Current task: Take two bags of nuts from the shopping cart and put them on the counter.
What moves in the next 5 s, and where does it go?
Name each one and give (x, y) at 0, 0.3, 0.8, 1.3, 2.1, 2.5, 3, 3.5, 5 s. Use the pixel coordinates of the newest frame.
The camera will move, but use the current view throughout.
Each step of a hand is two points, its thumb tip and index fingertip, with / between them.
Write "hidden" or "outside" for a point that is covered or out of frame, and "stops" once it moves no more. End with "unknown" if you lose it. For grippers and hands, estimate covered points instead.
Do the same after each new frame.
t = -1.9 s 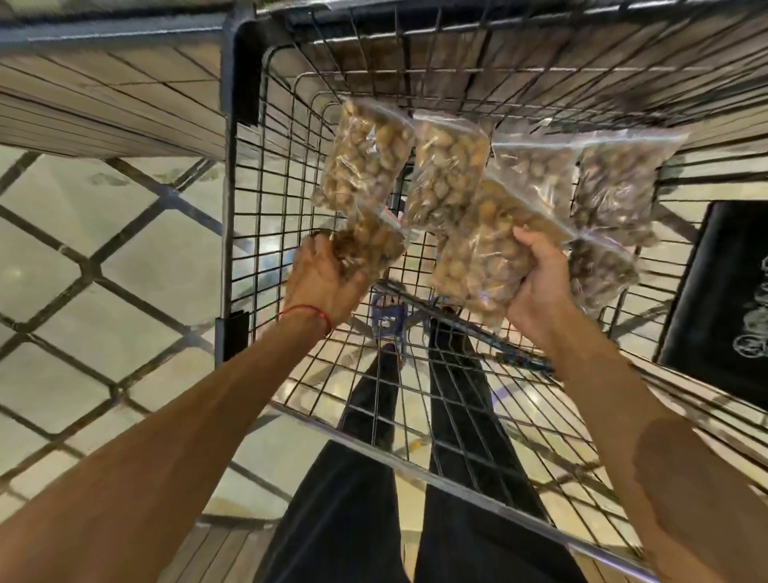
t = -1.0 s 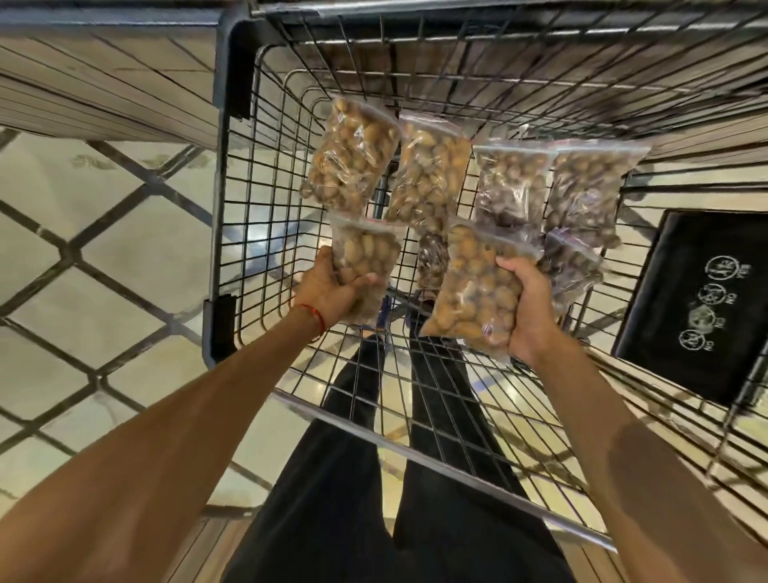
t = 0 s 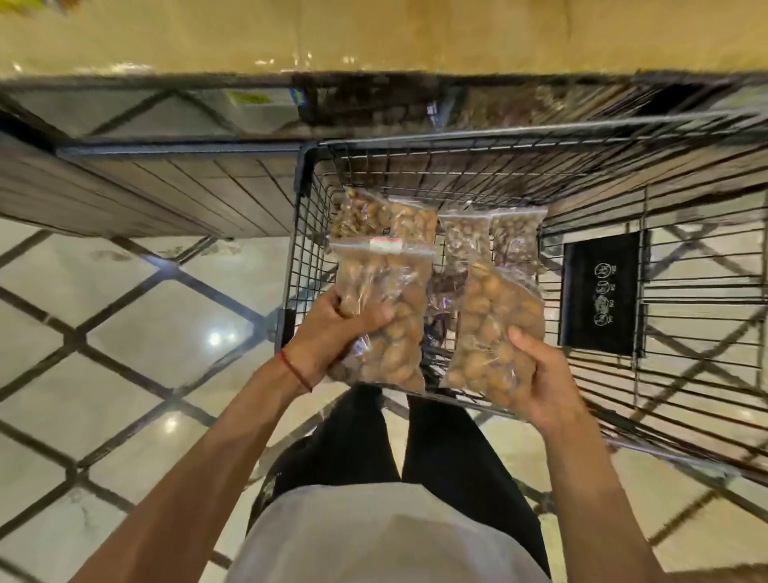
clear zip bag of tan oval nuts: (380, 315) (382, 387) outside outside outside outside outside outside outside
clear zip bag of tan oval nuts: (494, 337) (505, 377) (521, 509) outside outside outside outside outside outside
left hand: (397, 322)/(380, 290) (391, 376)/(384, 351) (407, 572)/(375, 482) outside outside outside outside outside outside
right hand: (521, 349)/(478, 334) (521, 401)/(475, 361) (546, 568)/(485, 486) outside outside outside outside outside outside

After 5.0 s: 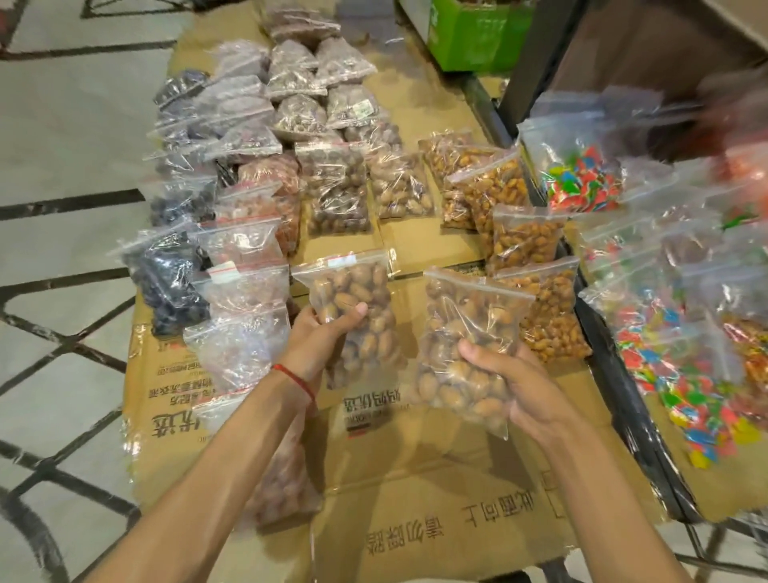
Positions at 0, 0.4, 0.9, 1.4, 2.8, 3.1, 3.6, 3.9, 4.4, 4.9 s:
clear zip bag of tan oval nuts: (352, 317) (398, 232) (409, 204) (396, 193) stops
clear zip bag of tan oval nuts: (470, 349) (495, 272) (513, 262) (495, 304) (415, 233) (417, 238) stops
left hand: (368, 309)/(363, 306) (405, 239)/(394, 235) (418, 192)/(393, 190) (393, 240)/(370, 217) (369, 282)/(349, 260) (373, 295)/(358, 272) (379, 307)/(363, 279) (420, 346)/(399, 312) (447, 473)/(440, 416) outside/(550, 514)
right hand: (460, 350)/(453, 328) (486, 275)/(473, 264) (507, 266)/(500, 249) (483, 297)/(477, 291) (421, 237)/(445, 207) (423, 242)/(444, 214) (447, 284)/(450, 253) (479, 354)/(486, 322) (515, 498)/(543, 462) outside

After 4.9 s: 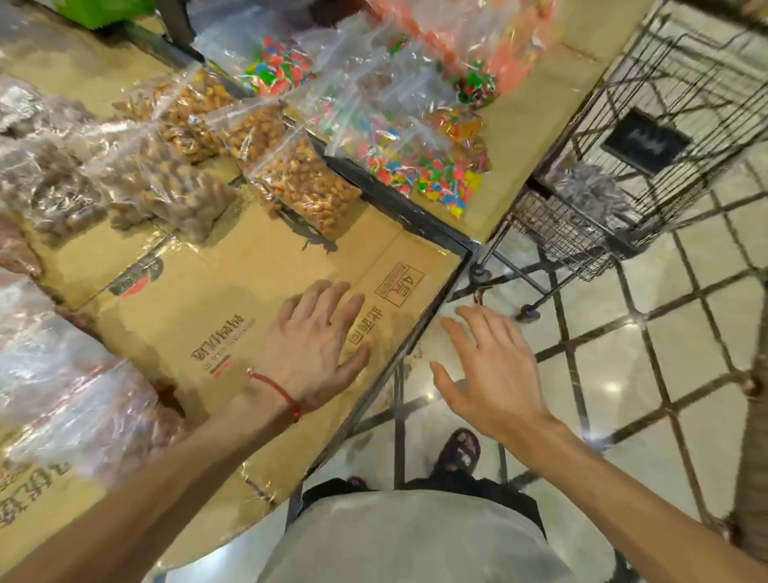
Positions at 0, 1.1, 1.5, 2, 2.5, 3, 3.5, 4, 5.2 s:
clear zip bag of round brown nuts: hidden (603, 194) (603, 194) (603, 194) (603, 194) (603, 194) (603, 194) (603, 194) (619, 186)
left hand: (373, 337)/(358, 289) (724, 222)/(696, 199) outside/(751, 155) outside (751, 132)/(716, 125) (669, 130)/(640, 127) (633, 157)/(609, 161) (623, 166)/(601, 169) (601, 204)/(578, 207)
right hand: (437, 361)/(449, 321) (752, 242)/(765, 223) outside outside (765, 130)/(751, 117) (681, 129)/(668, 122) (623, 171)/(620, 176) (607, 182)/(607, 194) (624, 181)/(622, 180)

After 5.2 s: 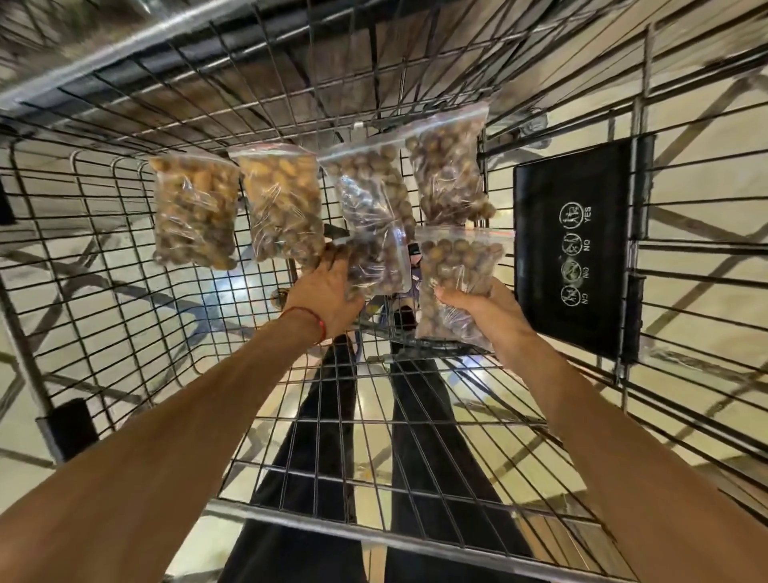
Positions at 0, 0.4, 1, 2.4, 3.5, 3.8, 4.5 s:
clear zip bag of round brown nuts: (376, 262) (376, 273) (370, 284) outside outside outside outside
clear zip bag of round brown nuts: (457, 286) (462, 282) (459, 290) (295, 570) outside outside outside
left hand: (361, 291)/(342, 256) (375, 298)/(341, 278) (378, 307)/(332, 293) outside outside outside outside
right hand: (435, 293)/(448, 287) (442, 288)/(452, 276) (438, 300)/(453, 284) outside outside outside outside

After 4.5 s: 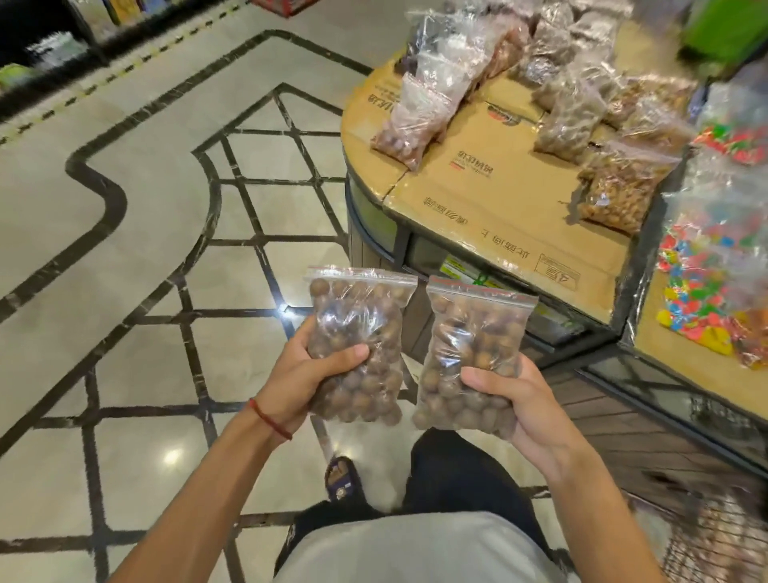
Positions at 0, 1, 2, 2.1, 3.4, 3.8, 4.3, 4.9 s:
clear zip bag of round brown nuts: (358, 346) (500, 156) (513, 54) (519, 53) (545, 32) stops
clear zip bag of round brown nuts: (472, 358) (531, 251) (545, 171) (553, 165) (543, 170) (524, 144) (516, 120) (514, 121)
left hand: (366, 357)/(354, 317) (511, 167)/(488, 154) (515, 61)/(516, 52) (522, 58)/(519, 55) (507, 57)/(507, 44) (483, 62)/(478, 51) (471, 71)/(469, 60) (477, 73)/(474, 65)
right hand: (466, 380)/(458, 353) (574, 191)/(555, 202) (562, 77)/(556, 86) (571, 71)/(564, 78) (556, 88)/(555, 99) (524, 61)/(538, 83) (520, 49)/(533, 70) (518, 85)/(542, 71)

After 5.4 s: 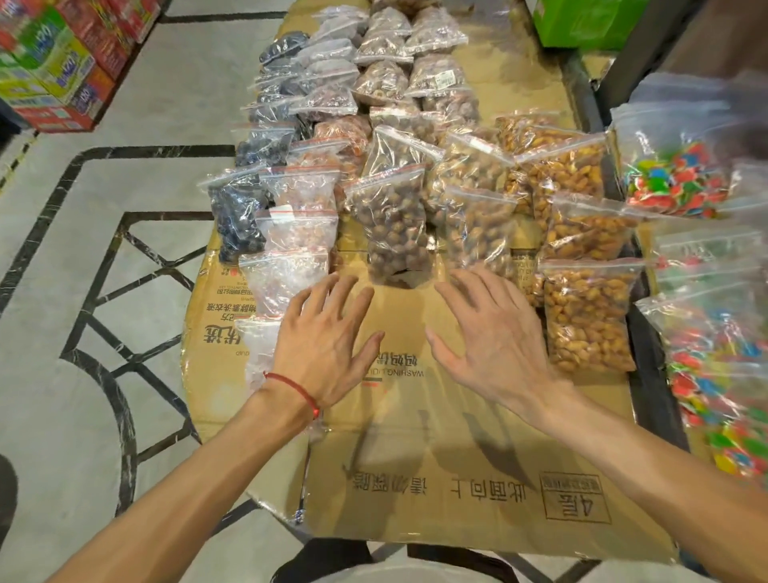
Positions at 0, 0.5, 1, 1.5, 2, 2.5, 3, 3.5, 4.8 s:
left hand: (377, 331)/(359, 294) (440, 433)/(438, 380) outside outside outside outside outside outside outside
right hand: (434, 332)/(446, 288) (499, 472)/(543, 432) outside outside outside outside outside outside outside

